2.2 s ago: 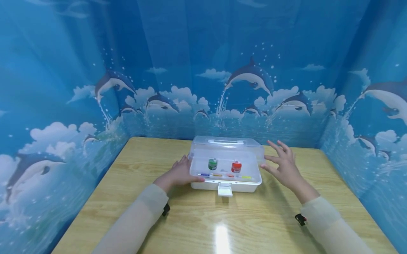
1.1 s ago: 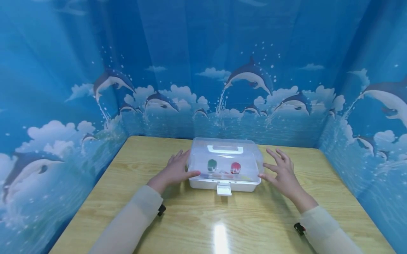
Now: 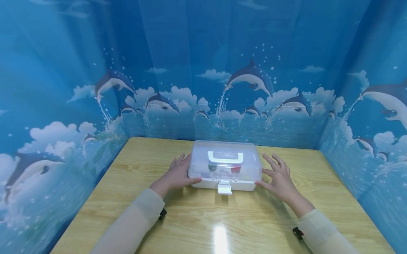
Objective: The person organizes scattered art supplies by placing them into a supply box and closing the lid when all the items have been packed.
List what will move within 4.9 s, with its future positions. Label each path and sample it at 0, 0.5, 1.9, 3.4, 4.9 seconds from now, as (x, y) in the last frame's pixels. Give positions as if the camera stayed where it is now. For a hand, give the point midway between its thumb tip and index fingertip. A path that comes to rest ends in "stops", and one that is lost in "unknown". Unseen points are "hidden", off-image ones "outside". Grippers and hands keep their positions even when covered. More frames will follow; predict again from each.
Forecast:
left hand: (197, 165) (197, 165) (203, 155) (212, 156) (212, 157)
right hand: (258, 178) (257, 178) (257, 176) (258, 172) (227, 191)

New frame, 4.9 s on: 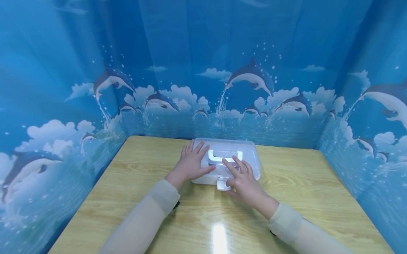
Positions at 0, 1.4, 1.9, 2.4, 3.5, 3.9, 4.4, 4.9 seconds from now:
right hand: (227, 191) (225, 178) stops

